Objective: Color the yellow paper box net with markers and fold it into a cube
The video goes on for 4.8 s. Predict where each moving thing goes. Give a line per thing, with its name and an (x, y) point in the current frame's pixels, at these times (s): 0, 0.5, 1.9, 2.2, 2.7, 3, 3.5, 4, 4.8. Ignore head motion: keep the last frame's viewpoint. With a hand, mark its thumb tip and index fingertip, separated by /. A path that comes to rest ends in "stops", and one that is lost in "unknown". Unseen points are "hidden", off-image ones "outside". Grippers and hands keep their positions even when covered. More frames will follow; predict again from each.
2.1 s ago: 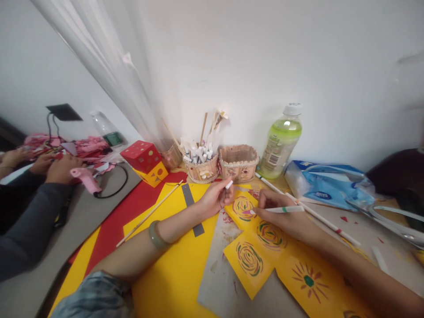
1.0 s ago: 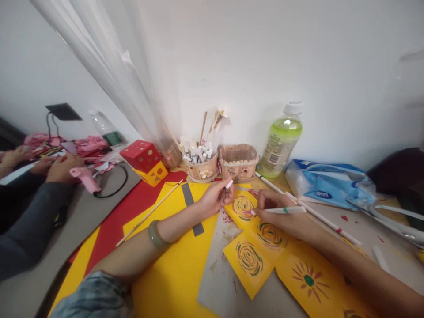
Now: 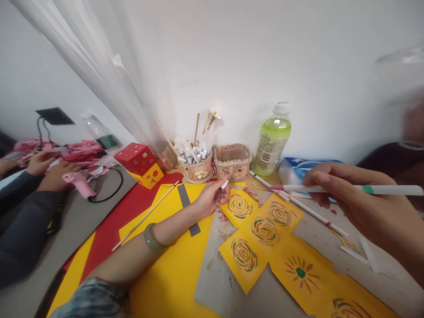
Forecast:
white marker with pink tip and green band: (306, 200) (321, 214) (318, 218) stops
small white marker cap: (225, 185) (225, 185) (226, 186) (227, 186) (227, 186) (227, 187) (229, 189) (233, 193) (234, 194)
left hand: (227, 177)/(226, 192) (229, 178)/(226, 195) (231, 179)/(227, 196) (231, 179)/(227, 196) (231, 179)/(228, 196) (231, 179)/(228, 196) (234, 181)/(230, 198) (240, 185)/(232, 203) (240, 186)/(234, 204)

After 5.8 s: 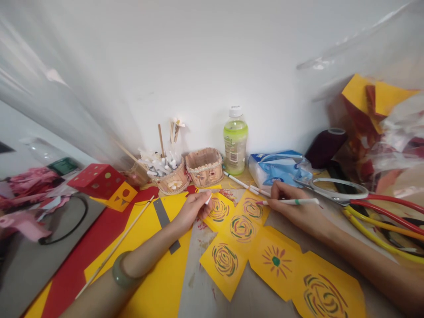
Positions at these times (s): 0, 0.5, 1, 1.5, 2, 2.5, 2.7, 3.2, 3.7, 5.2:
white marker with pink tip and green band: (291, 202) (296, 201) (297, 201) (309, 190) (301, 199) (299, 200) (300, 201) (298, 202) (297, 202) (300, 199)
right hand: (267, 199)/(280, 205) (271, 200)/(286, 204) (272, 201)/(288, 205) (281, 184)/(295, 193) (272, 197)/(289, 203) (274, 199)/(289, 204) stops

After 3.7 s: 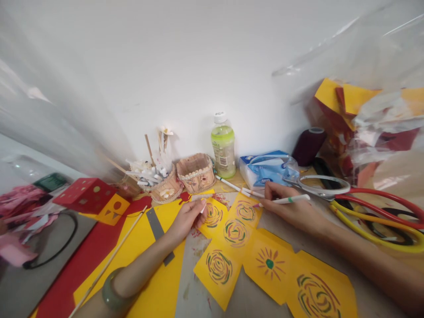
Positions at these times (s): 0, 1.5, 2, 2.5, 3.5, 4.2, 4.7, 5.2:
white marker with pink tip and green band: (284, 201) (287, 198) (287, 199) (285, 199) (307, 180) (309, 224) (346, 244) (302, 252)
small white marker cap: (203, 208) (203, 208) (203, 208) (203, 208) (188, 194) (191, 195) (192, 202) (205, 215)
left hand: (207, 199)/(205, 218) (207, 199)/(204, 218) (208, 199)/(204, 219) (208, 199)/(205, 219) (191, 186)/(193, 202) (187, 188)/(207, 197) (189, 193)/(208, 207) (201, 201)/(216, 228)
right hand: (262, 200)/(276, 204) (264, 200)/(278, 203) (263, 199)/(277, 202) (263, 198)/(277, 202) (278, 170)/(289, 182) (277, 208)/(271, 225) (296, 221)/(285, 226) (265, 239)/(254, 247)

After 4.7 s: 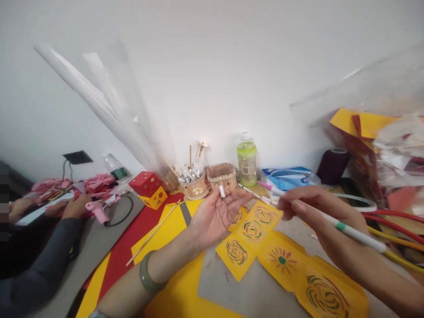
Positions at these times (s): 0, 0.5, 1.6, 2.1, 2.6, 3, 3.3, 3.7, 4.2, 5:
white marker with pink tip and green band: (319, 216) (294, 223) (313, 201) (333, 243) (307, 240) (291, 239) (266, 246) (255, 242) (255, 245) (256, 249)
small white marker cap: (222, 192) (231, 200) (220, 198) (214, 210) hidden hidden hidden hidden hidden hidden
left hand: (219, 188)/(234, 193) (228, 194)/(238, 205) (219, 190)/(225, 200) (219, 205)/(219, 212) (218, 216)/(221, 217) (226, 236)/(224, 236) (224, 260)/(222, 245) stops
right hand: (289, 201)/(284, 207) (271, 216)/(263, 216) (289, 193)/(280, 192) (308, 224)/(319, 249) unknown

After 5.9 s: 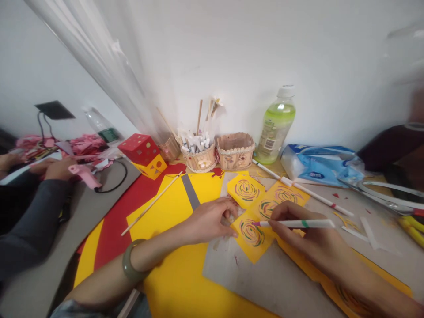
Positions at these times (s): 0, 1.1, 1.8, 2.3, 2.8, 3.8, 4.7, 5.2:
white marker with pink tip and green band: (293, 223) (283, 229) (284, 229) (286, 227) (284, 225) (291, 223) (290, 224) (293, 224)
right hand: (269, 217)/(273, 225) (258, 224)/(268, 236) (261, 222)/(271, 235) (262, 220)/(272, 233) (262, 219)/(273, 232) (267, 216)/(275, 229) (267, 218)/(277, 230) (270, 219)/(280, 232)

